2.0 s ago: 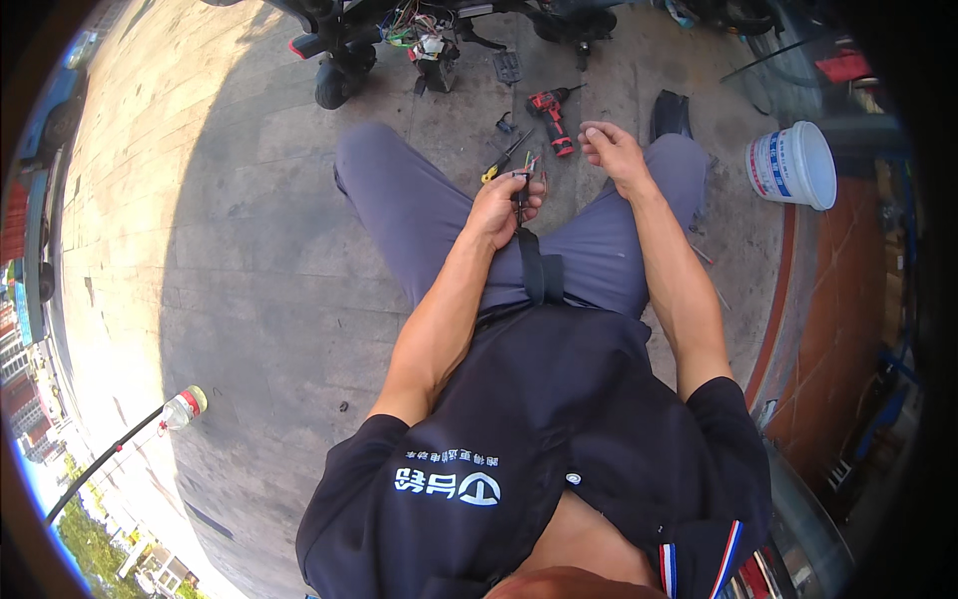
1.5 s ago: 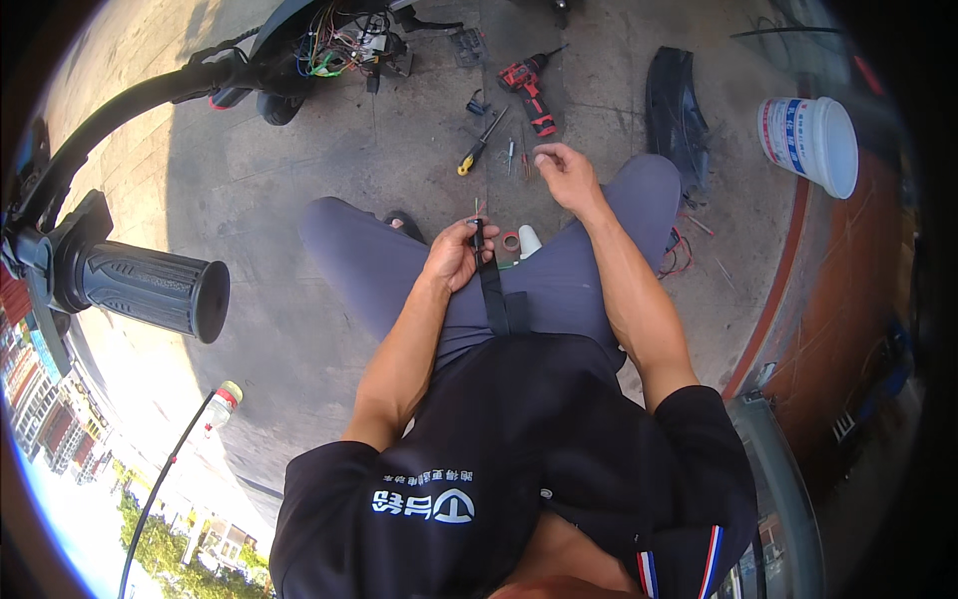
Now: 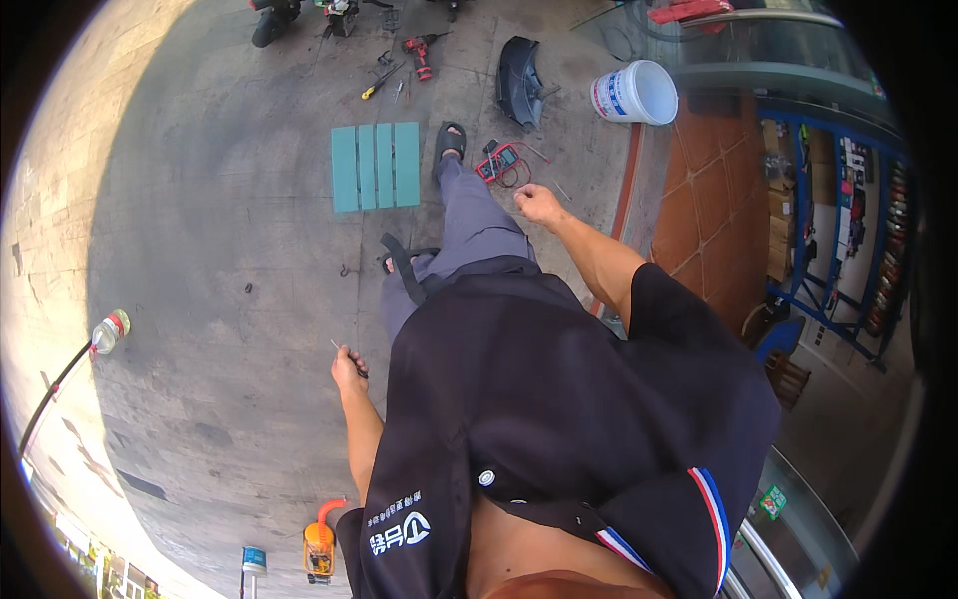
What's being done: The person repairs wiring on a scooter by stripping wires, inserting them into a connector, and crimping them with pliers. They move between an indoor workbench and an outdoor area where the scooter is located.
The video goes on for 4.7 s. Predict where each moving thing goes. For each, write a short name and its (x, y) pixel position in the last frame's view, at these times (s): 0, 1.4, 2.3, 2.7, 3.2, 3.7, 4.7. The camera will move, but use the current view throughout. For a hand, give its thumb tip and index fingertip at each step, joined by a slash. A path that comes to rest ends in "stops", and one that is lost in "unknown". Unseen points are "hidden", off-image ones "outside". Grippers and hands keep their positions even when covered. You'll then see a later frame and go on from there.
black cylindrical connector with short wires: (356, 364) (381, 474) (419, 545) (422, 566) (427, 589) (418, 584) (398, 574)
left hand: (345, 343)/(350, 349) (370, 474)/(375, 466) (414, 549)/(414, 542) (404, 489)/(407, 477) (424, 588)/(425, 584) (402, 559)/(396, 557) (405, 574)/(402, 570)
right hand: (515, 194)/(515, 196) (246, 345)/(248, 337) (309, 519)/(308, 514) (321, 521)/(319, 516) (379, 593)/(378, 591) (392, 594)/(392, 593) (407, 590)/(408, 590)

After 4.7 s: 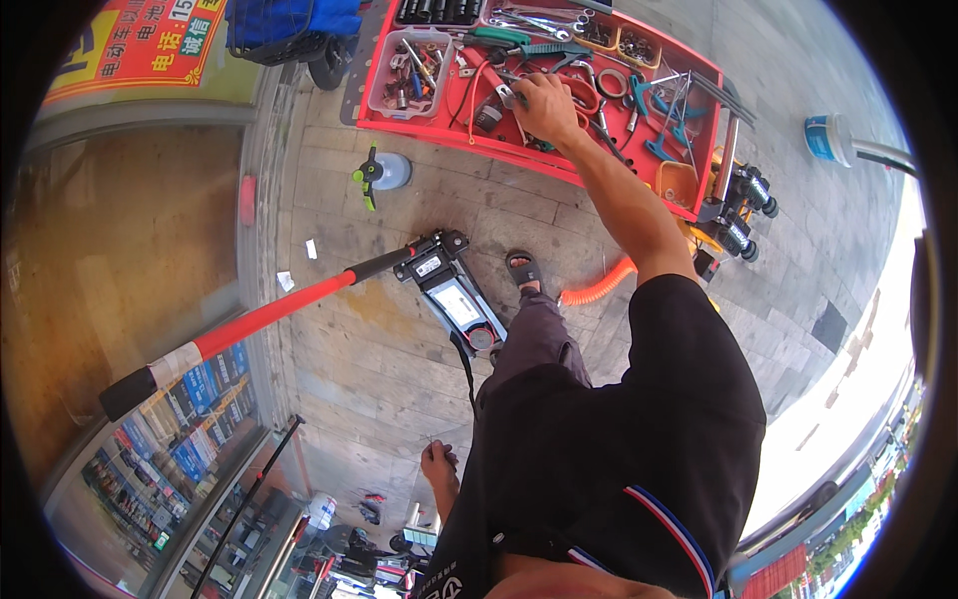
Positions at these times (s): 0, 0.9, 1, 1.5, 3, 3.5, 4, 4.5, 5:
black cylindrical connector with short wires: (448, 452) (449, 459) (449, 458) (459, 466) (492, 518) (502, 517) (475, 535) (455, 551) (446, 552)
small thin screwdriver: hidden hidden hidden hidden (405, 524) (414, 527) (406, 559) (386, 530) (385, 548)
left hand: (436, 441)/(440, 443) (437, 445)/(439, 446) (437, 445)/(439, 447) (450, 452)/(450, 456) (479, 518)/(481, 513) (496, 514)/(500, 512) (470, 535)/(474, 531) (453, 551)/(456, 548) (441, 552)/(443, 549)
right hand: (517, 100)/(515, 87) (481, 111)/(483, 108) (480, 110)/(482, 107) (473, 101)/(471, 100) (423, 526)/(413, 527) (419, 528)/(418, 524) (407, 560)/(406, 556) (393, 533)/(391, 527) (385, 549)/(386, 546)

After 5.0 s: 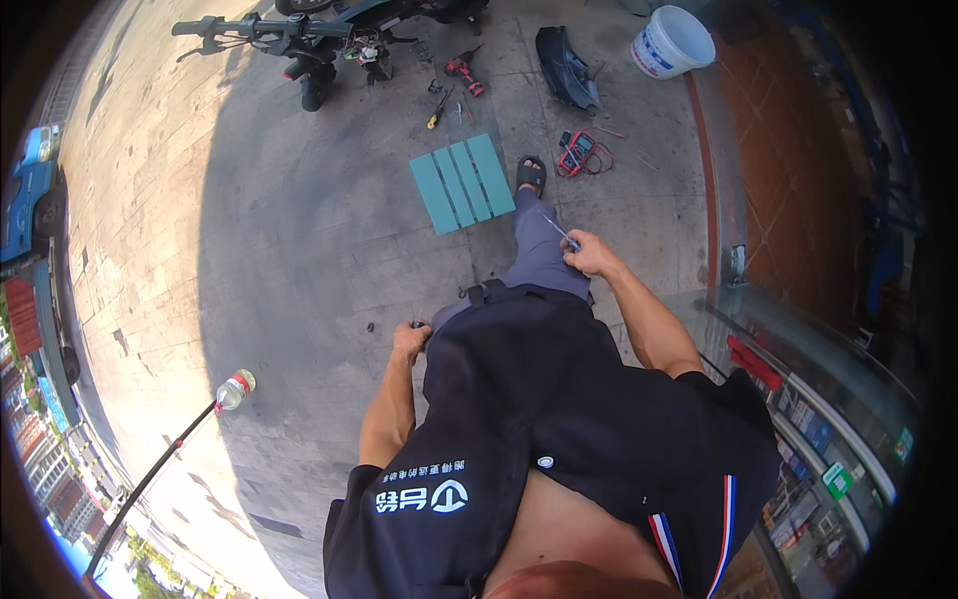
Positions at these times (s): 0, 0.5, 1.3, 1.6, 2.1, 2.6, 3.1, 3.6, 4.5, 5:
black cylindrical connector with short wires: (418, 325) (395, 264) (430, 73) (412, 82) (431, 68) (419, 30) (414, 26) (409, 26) stops
small thin screwdriver: (566, 237) (559, 180) (459, 44) (439, 92) (458, 73) (436, 27) (429, 27) (425, 29) (419, 27) (417, 29)
left hand: (430, 327)/(428, 326) (410, 270)/(412, 264) (434, 69)/(435, 68) (411, 76)/(413, 71) (433, 67)/(437, 60) (408, 19)/(425, 19) (422, 23)/(419, 22) (421, 25)/(416, 23) (418, 27)/(411, 25) (414, 33)/(412, 24)
right hand: (568, 262)/(566, 253) (578, 197)/(568, 194) (458, 52)/(452, 50) (429, 100)/(428, 100) (451, 77)/(446, 85) (445, 33)/(436, 28) (431, 30)/(425, 24) (423, 29)/(417, 28) stops

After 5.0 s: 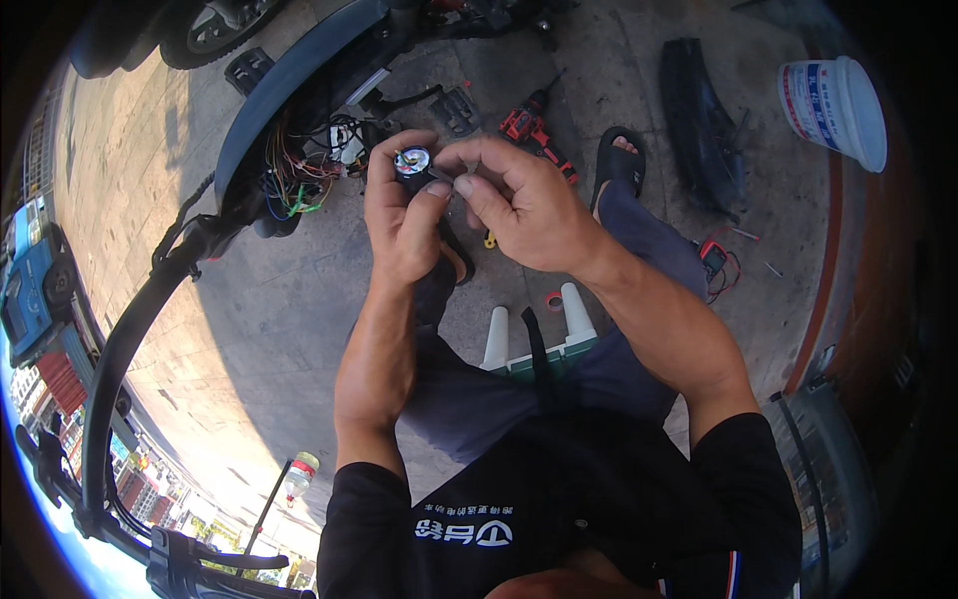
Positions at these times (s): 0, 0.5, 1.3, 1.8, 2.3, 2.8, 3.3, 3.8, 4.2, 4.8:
black cylindrical connector with short wires: (412, 165) (408, 177) (407, 180) (416, 186) (414, 182) (417, 186) (428, 193) (425, 189) (439, 181) (432, 187)
small thin screwdriver: (446, 177) (447, 180) (445, 184) (453, 191) (447, 187) (452, 189) (463, 196) (457, 193) (470, 173) (469, 187)
left hand: (441, 188)/(425, 138) (442, 177)/(428, 165) (444, 178)/(432, 168) (455, 188)/(443, 181) (457, 189)/(441, 180) (458, 193)/(445, 183) (464, 196)/(458, 190) (461, 194)/(452, 185) (430, 168)/(455, 166) (471, 203)/(456, 185)
right hand: (464, 184)/(439, 161) (465, 187)/(439, 160) (463, 191)/(447, 172) (474, 200)/(461, 185) (472, 196)/(456, 188) (475, 196)/(460, 184) (477, 205)/(479, 198) (469, 203)/(462, 185) (480, 179)/(459, 160) (489, 194)/(483, 187)

